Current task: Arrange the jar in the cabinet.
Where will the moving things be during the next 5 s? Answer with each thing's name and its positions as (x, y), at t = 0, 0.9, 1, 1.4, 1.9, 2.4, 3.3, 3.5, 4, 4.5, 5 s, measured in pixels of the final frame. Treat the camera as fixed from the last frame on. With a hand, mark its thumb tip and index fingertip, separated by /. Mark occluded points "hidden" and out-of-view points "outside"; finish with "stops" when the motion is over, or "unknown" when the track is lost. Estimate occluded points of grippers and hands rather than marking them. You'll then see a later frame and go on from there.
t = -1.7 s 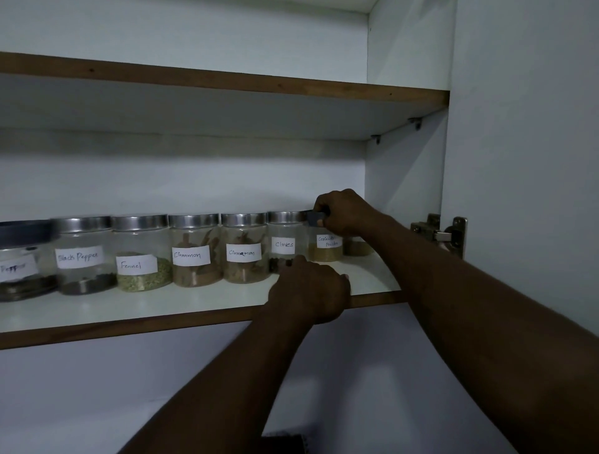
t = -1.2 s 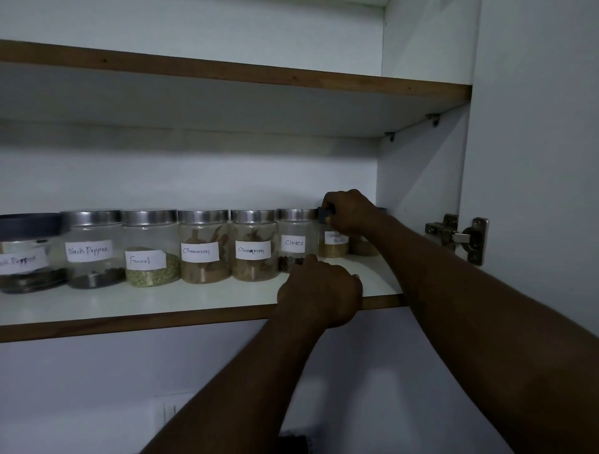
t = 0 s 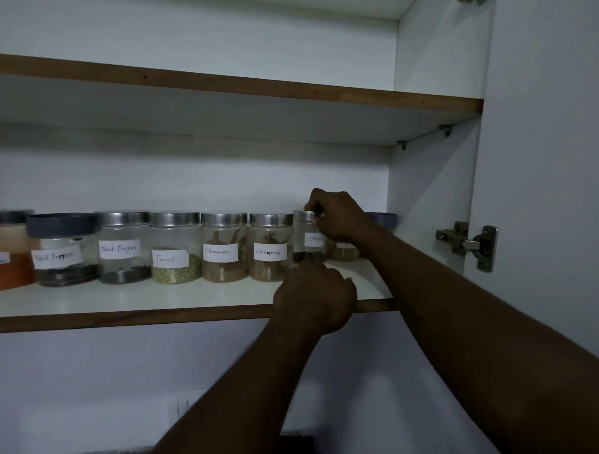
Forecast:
cinnamon jar with steel lid: (225, 247) (225, 247) (225, 247) (225, 247) (225, 247) (225, 247) (221, 243) (229, 238) (222, 235) (177, 245) (177, 245)
cinnamon jar with steel lid: (271, 247) (271, 247) (271, 247) (270, 244) (271, 238) (269, 236) hidden hidden hidden hidden (275, 227)
left hand: (344, 280)/(339, 274) (326, 277)/(318, 286) (313, 279)/(303, 298) (266, 283)/(253, 303) (265, 295)/(253, 296) (265, 295)/(248, 295) (199, 317)/(188, 294) (202, 315)/(188, 296) (203, 314)/(184, 297) (198, 313)/(186, 297) (126, 324)/(112, 300)
right hand: (320, 224)/(311, 211) (303, 207)/(303, 201) (284, 210)/(286, 213) (267, 224)/(280, 217) (278, 222)/(277, 211) (279, 221)/(277, 210) (217, 235)/(230, 216) (232, 232)/(238, 215) (235, 229)/(237, 214) (191, 201)/(204, 200) (165, 229)/(188, 214)

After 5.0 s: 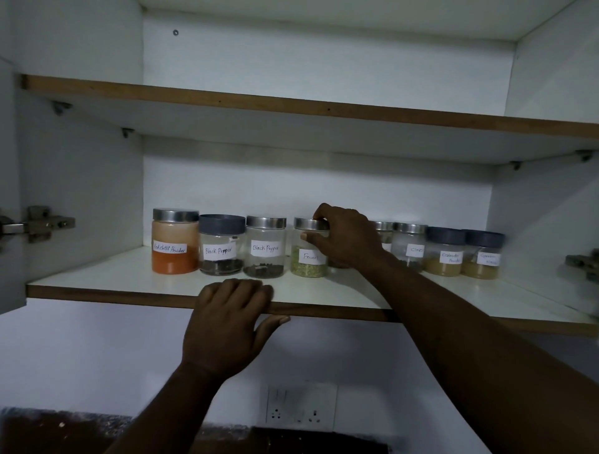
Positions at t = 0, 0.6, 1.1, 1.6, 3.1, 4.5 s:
black pepper jar with dark lid: (222, 245) (222, 245) (222, 245) (222, 245) (222, 245) (236, 236)
black pepper jar with steel lid: (265, 247) (265, 247) (265, 247) (266, 246) (273, 238) (266, 242)
right hand: (303, 234)/(317, 222) (307, 229)/(318, 221) (302, 223)/(316, 209) (268, 210)/(278, 196) (267, 225)/(280, 197) (229, 230)/(238, 218)

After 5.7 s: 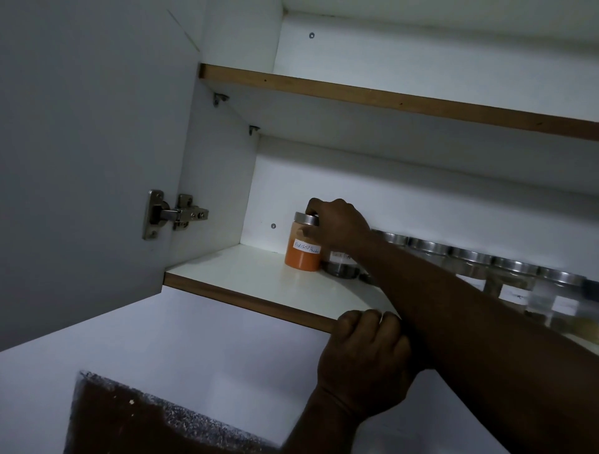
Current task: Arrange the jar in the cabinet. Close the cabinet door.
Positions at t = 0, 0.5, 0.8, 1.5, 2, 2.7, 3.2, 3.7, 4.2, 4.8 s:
wooden cabinet door with white inner face: (89, 150) (89, 150) (89, 150) (89, 150) (89, 150) (89, 150) (89, 150) outside outside (338, 44)
left hand: (424, 347)/(395, 333) (420, 353)/(393, 338) (347, 334)/(328, 309) (309, 337)/(308, 286) (297, 357)/(303, 294) outside/(58, 436) unknown
right hand: (305, 230)/(311, 217) (301, 229)/(312, 201) (320, 239)/(328, 223) (399, 310)/(392, 327) (405, 384)/(420, 322) outside unknown

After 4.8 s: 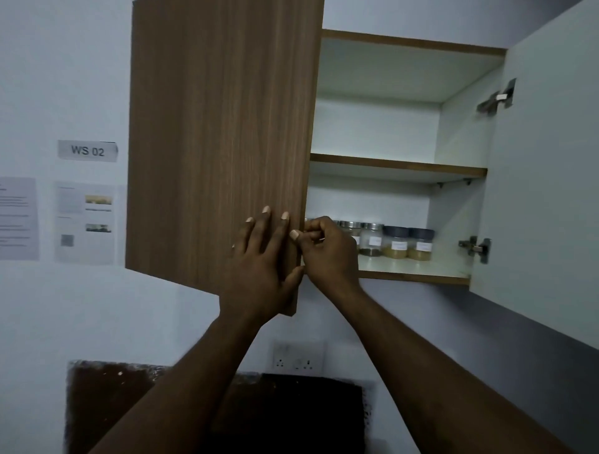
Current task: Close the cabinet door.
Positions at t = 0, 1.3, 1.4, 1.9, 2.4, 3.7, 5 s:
wooden cabinet door with white inner face: (220, 131) (212, 164) (212, 165) (231, 171) stops
wooden cabinet door with white inner face: (548, 168) (548, 168) (548, 168) (548, 168) (548, 168) (586, 150) (455, 173)
left hand: (304, 263)/(281, 213) (302, 277)/(298, 235) (301, 278)/(298, 235) (317, 282)/(319, 240) (533, 316)/(554, 258) outside/(592, 245) (336, 260)/(332, 226)
right hand: (296, 230)/(304, 228) (301, 265)/(308, 237) (302, 266)/(308, 239) (339, 284)/(347, 259) (547, 316)/(554, 284) outside (323, 275)/(346, 251)

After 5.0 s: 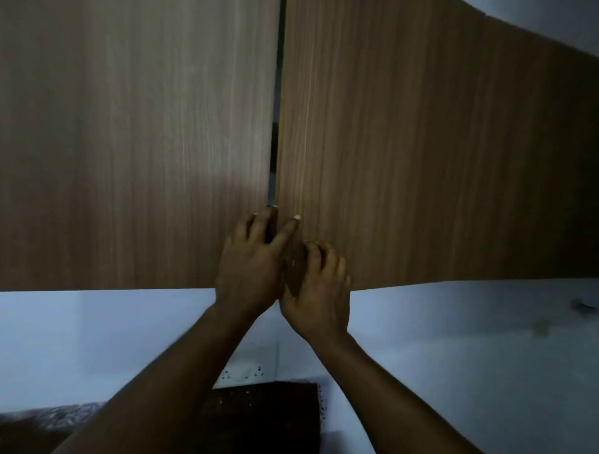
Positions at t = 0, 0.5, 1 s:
wooden cabinet door with white inner face: (431, 150) (378, 150) (382, 157)
left hand: (295, 258)/(288, 214) (287, 257)/(278, 212) (266, 279)/(276, 234)

